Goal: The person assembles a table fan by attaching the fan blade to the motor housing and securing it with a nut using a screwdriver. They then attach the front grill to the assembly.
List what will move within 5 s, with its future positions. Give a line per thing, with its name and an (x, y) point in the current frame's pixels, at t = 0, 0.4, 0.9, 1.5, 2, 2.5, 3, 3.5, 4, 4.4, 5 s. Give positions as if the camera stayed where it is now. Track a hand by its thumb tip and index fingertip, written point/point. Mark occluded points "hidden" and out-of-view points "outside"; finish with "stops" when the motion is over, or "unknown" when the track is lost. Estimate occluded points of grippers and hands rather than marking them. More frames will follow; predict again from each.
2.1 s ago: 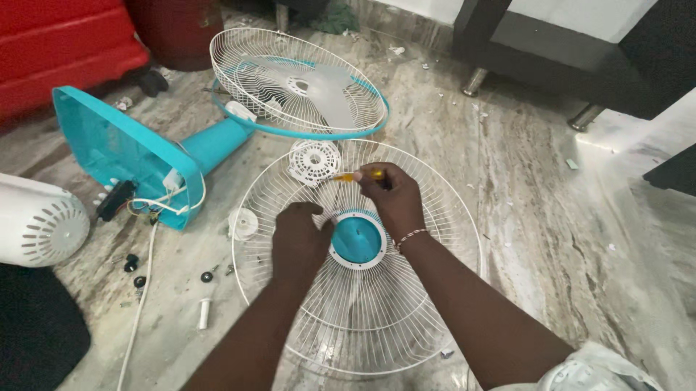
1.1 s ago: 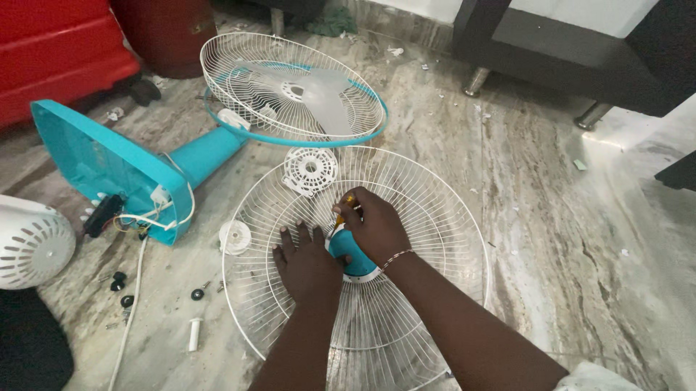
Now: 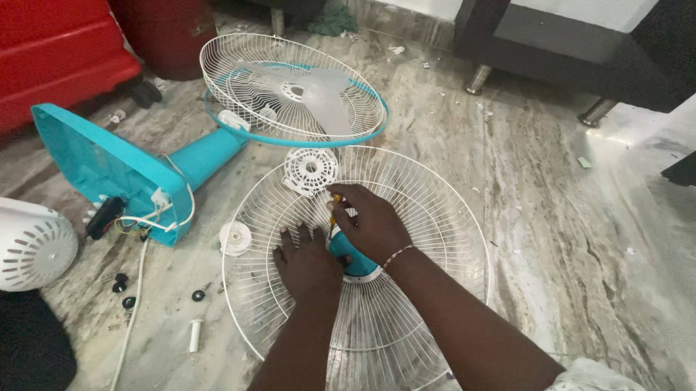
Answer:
left hand: (347, 258)/(318, 227) (347, 258)/(317, 227) (349, 260)/(317, 228) (347, 258)/(317, 227) (348, 260)/(317, 227) (342, 252)/(312, 222) (365, 302)/(365, 271) (358, 284)/(355, 267) (355, 283)/(353, 271) (356, 282)/(357, 265) (358, 282)/(359, 264)
right hand: (332, 208)/(331, 189) (329, 207)/(322, 188) (329, 210)/(319, 184) (329, 207)/(323, 182) (329, 206)/(320, 183) (355, 240)/(348, 226) (357, 259)/(347, 243) (358, 254)/(347, 244) stops

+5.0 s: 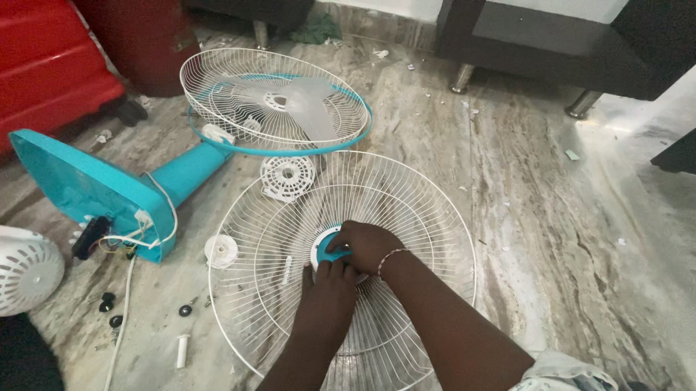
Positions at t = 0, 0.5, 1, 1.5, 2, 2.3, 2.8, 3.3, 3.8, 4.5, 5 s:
right hand: (346, 260)/(331, 253) (322, 246)/(319, 244) (334, 228)/(332, 229) (335, 231)/(332, 229) (334, 229)/(330, 231) (324, 237)/(320, 241) (327, 242)/(322, 244) (322, 243)/(320, 240) (324, 246)/(321, 241) (325, 251)/(323, 246) (325, 254)/(322, 247)

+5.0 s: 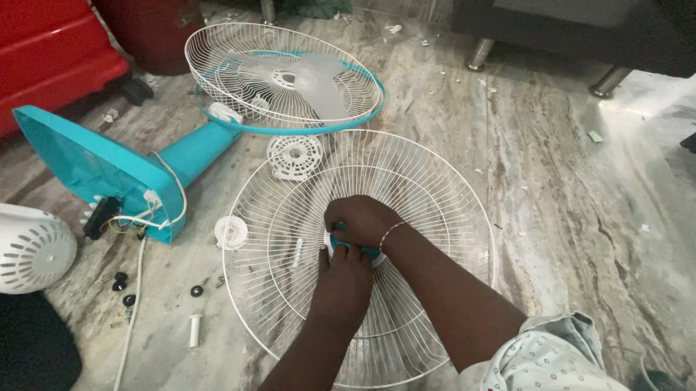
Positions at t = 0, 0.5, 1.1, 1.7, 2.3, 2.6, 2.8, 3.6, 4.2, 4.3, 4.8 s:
yellow-handled screwdriver: hidden hidden hidden (345, 221) (342, 198) (345, 190) (341, 195) (334, 196) (329, 198) (328, 199) (335, 200)
left hand: (365, 274)/(360, 256) (361, 276)/(359, 258) (358, 269)/(357, 261) (324, 233)/(322, 231) stops
right hand: (334, 235)/(331, 228) (335, 232)/(332, 228) (336, 232)/(334, 231) (339, 229)/(330, 229) (340, 212)/(334, 195) (335, 185)/(339, 166) (331, 189)/(336, 171) (322, 193)/(329, 176) (316, 199)/(316, 174) (319, 202)/(316, 173) (332, 190)/(325, 174)

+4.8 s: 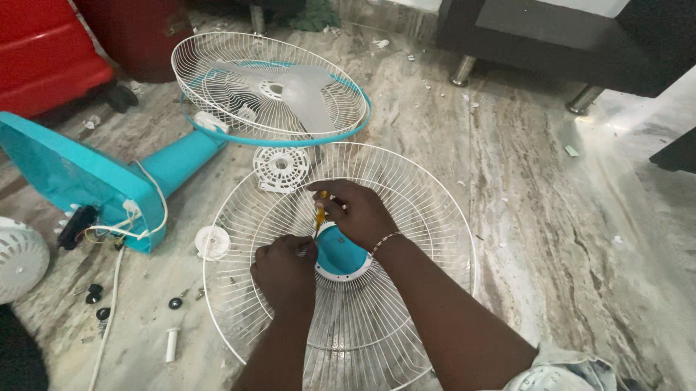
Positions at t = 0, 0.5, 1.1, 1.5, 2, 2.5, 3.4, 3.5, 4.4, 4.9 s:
yellow-handled screwdriver: (321, 214) (326, 209) (322, 213) (316, 214) (309, 215) (312, 219) (329, 204) (336, 207) (338, 207) (336, 213)
right hand: (318, 205)/(312, 188) (330, 194)/(321, 181) (318, 199)/(316, 187) (306, 205)/(308, 188) (303, 210)/(297, 188) (300, 214)/(300, 196) (323, 189)/(330, 172) (329, 190)/(337, 173) (334, 188)/(344, 173) (337, 194)/(339, 179)

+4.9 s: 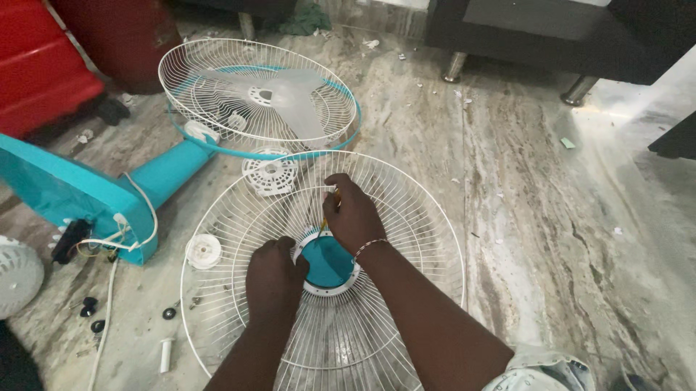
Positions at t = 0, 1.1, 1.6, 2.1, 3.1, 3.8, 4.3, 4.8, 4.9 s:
right hand: (327, 198)/(329, 183) (315, 255)/(312, 248) (315, 256)/(313, 250) (314, 253)/(311, 249) (314, 252)/(316, 247) (316, 251)/(312, 250) (317, 250)/(311, 249) (313, 252)/(319, 248) (313, 252)/(320, 247)

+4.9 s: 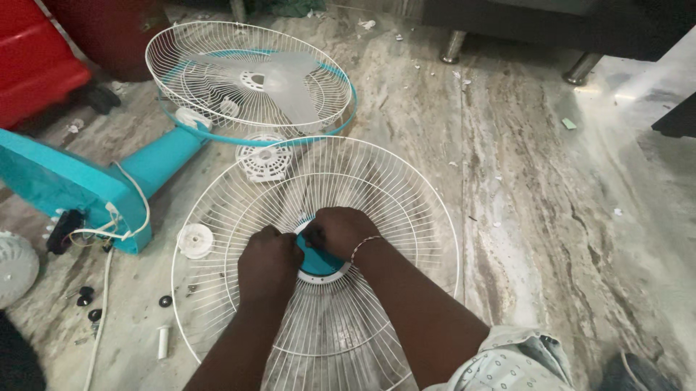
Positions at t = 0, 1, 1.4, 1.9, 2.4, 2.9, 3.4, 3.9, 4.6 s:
right hand: (310, 239)/(317, 234) (312, 239)/(311, 235) (310, 238)/(306, 232) (311, 241)/(307, 232) (286, 177)/(292, 174) (276, 191)/(289, 183) (275, 193)/(287, 186) (273, 196)/(285, 188) (272, 201)/(285, 192)

